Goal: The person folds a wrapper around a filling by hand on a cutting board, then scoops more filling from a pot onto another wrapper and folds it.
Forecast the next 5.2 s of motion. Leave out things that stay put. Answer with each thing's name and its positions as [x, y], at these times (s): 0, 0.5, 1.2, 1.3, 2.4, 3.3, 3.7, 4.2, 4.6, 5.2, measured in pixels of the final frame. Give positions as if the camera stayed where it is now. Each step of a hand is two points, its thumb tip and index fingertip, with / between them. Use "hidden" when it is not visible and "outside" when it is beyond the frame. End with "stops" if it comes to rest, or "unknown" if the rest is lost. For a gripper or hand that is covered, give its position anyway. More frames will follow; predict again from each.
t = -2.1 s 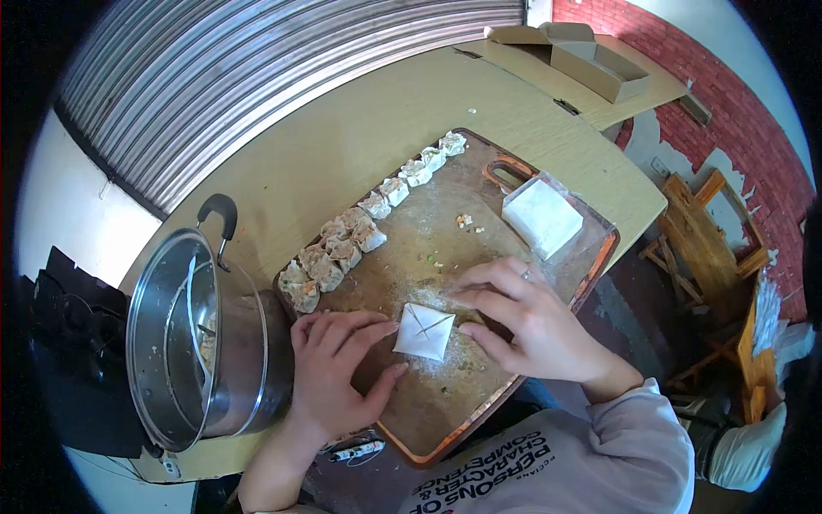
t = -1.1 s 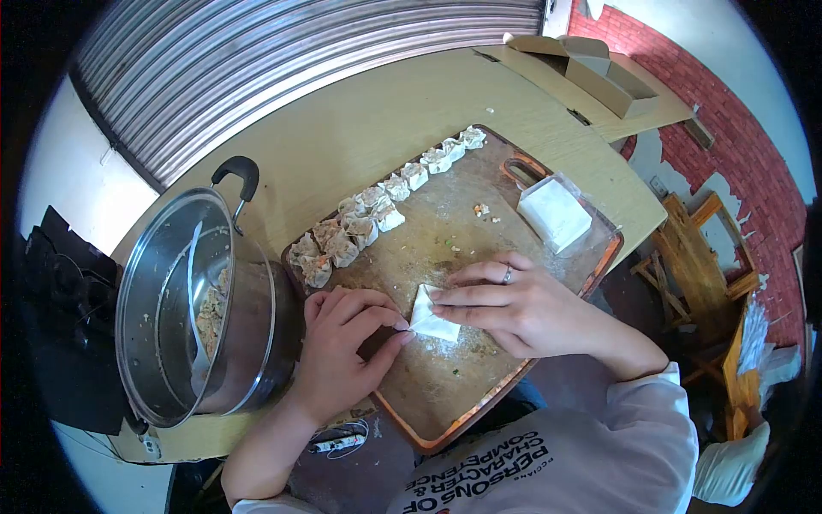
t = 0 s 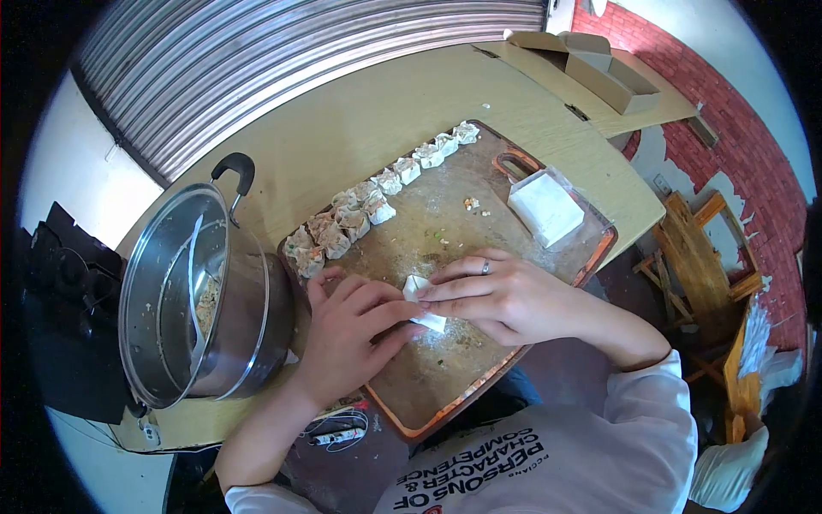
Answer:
left hand: [417, 333]/[419, 314] [416, 324]/[415, 313] [395, 289]/[397, 270] [396, 289]/[397, 269] [400, 281]/[394, 268] [392, 288]/[402, 268] [381, 333]/[375, 310] [402, 317]/[395, 303] [407, 325]/[401, 306] [425, 326]/[409, 307]
right hand: [470, 317]/[428, 307] [448, 330]/[432, 311] [443, 325]/[432, 311] [442, 324]/[431, 310] [443, 322]/[431, 310] [445, 323]/[431, 313] [446, 321]/[431, 310] stops

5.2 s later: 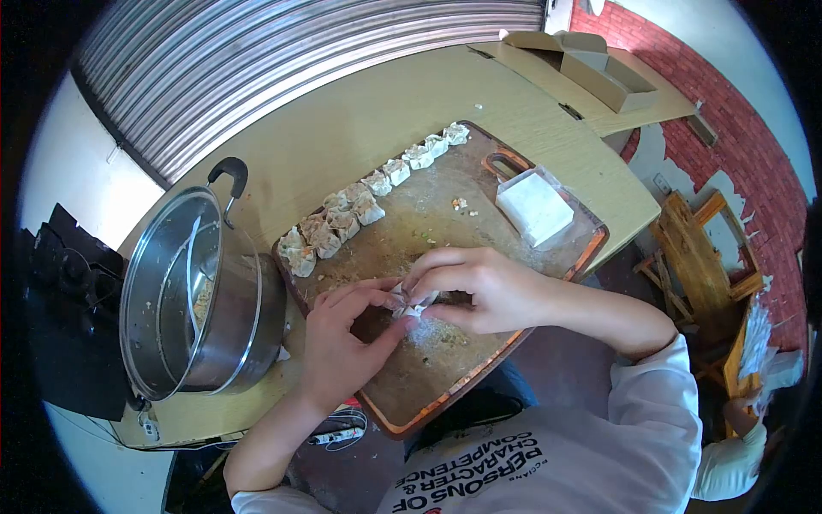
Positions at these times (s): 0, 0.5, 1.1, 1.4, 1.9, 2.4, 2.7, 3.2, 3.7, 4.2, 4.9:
left hand: [410, 325]/[394, 306] [406, 321]/[390, 307] [398, 321]/[389, 304] [396, 322]/[387, 305] [392, 323]/[386, 304] [383, 321]/[386, 302] [384, 324]/[386, 304] [385, 320]/[385, 302] [381, 318]/[387, 295] [384, 323]/[407, 306] [383, 325]/[408, 307]
right hand: [432, 315]/[415, 303] [450, 296]/[445, 282] [451, 296]/[445, 285] [446, 296]/[441, 281] [446, 302]/[444, 294] [449, 320]/[430, 306] [453, 317]/[434, 307] [456, 312]/[447, 303] [450, 308]/[446, 302] [443, 306]/[437, 293] [444, 308]/[434, 298]

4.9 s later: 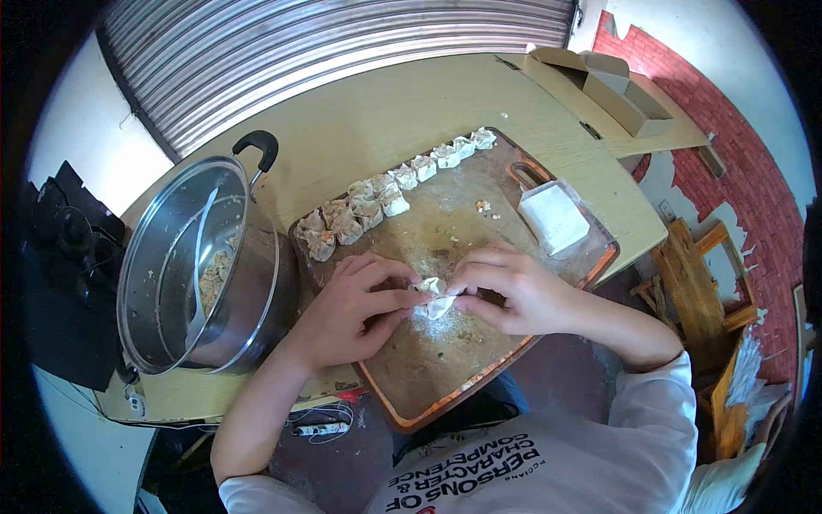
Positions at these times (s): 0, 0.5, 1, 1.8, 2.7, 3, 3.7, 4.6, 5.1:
left hand: [400, 317]/[428, 300] [401, 316]/[426, 301] [401, 317]/[428, 300] [401, 316]/[429, 302] [404, 311]/[415, 282] [406, 311]/[409, 278] [398, 319]/[392, 274] [410, 320]/[413, 284] [408, 321]/[413, 296]
right hand: [463, 304]/[455, 294] [451, 304]/[444, 289] [458, 299]/[454, 284] [463, 302]/[461, 289] [452, 306]/[444, 289] [447, 315]/[446, 292] [451, 312]/[441, 275] [441, 313]/[432, 287] [442, 310]/[424, 289]

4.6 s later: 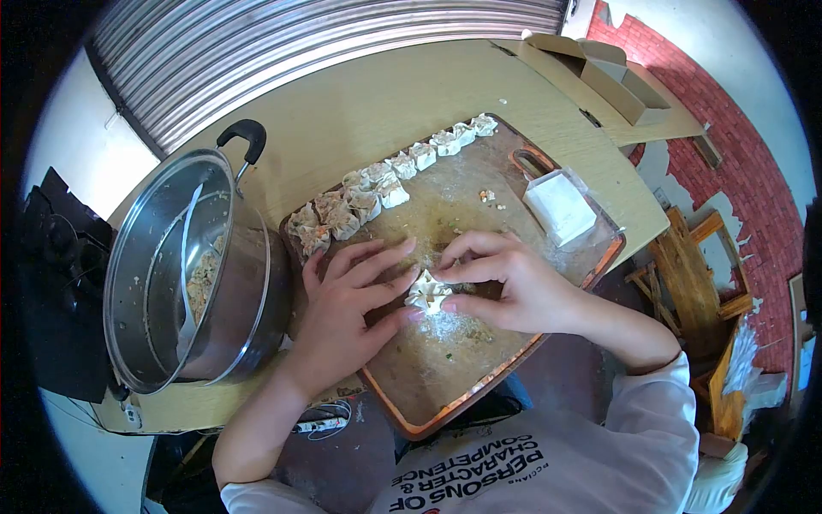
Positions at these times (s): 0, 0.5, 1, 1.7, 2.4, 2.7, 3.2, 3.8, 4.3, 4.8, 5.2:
left hand: [415, 320]/[416, 281] [412, 320]/[417, 294] [409, 316]/[416, 295] [407, 318]/[410, 295] [410, 346]/[394, 307] [413, 336]/[400, 302] [417, 339]/[410, 298] [416, 330]/[419, 302] [418, 327]/[421, 290] [416, 325]/[421, 293] [408, 323]/[412, 310]
right hand: [448, 311]/[437, 284] [448, 309]/[430, 286] [455, 309]/[439, 292] [456, 315]/[442, 290] [456, 319]/[448, 298] [459, 321]/[443, 297] [457, 318]/[445, 293] [448, 322]/[439, 300] [448, 324]/[437, 297] [449, 319]/[436, 290] [448, 318]/[435, 299]

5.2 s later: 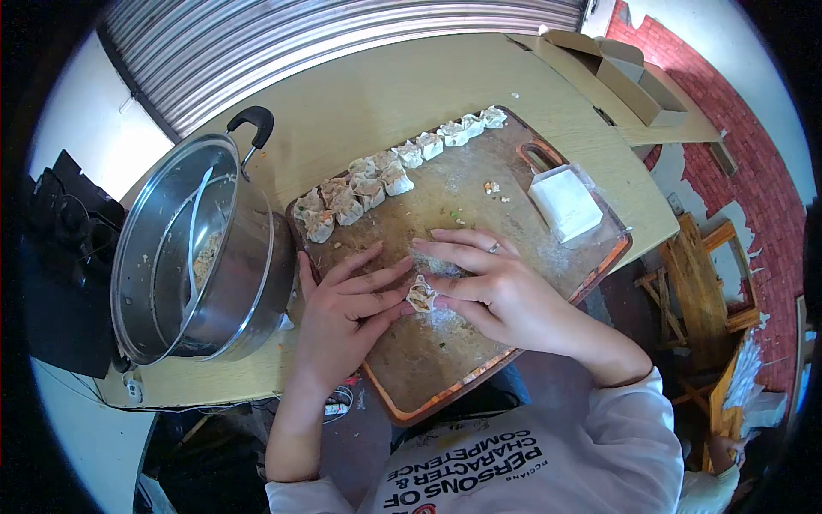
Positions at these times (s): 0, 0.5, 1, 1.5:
small metal spoon: hidden hidden [202, 244] [194, 183]
left hand: [405, 310]/[409, 298] [374, 322]/[368, 290] [373, 327]/[370, 312] [376, 321]/[370, 312]
right hand: [443, 308]/[433, 288] [374, 202]/[336, 86] [207, 235]/[204, 216] [185, 167]/[187, 155]

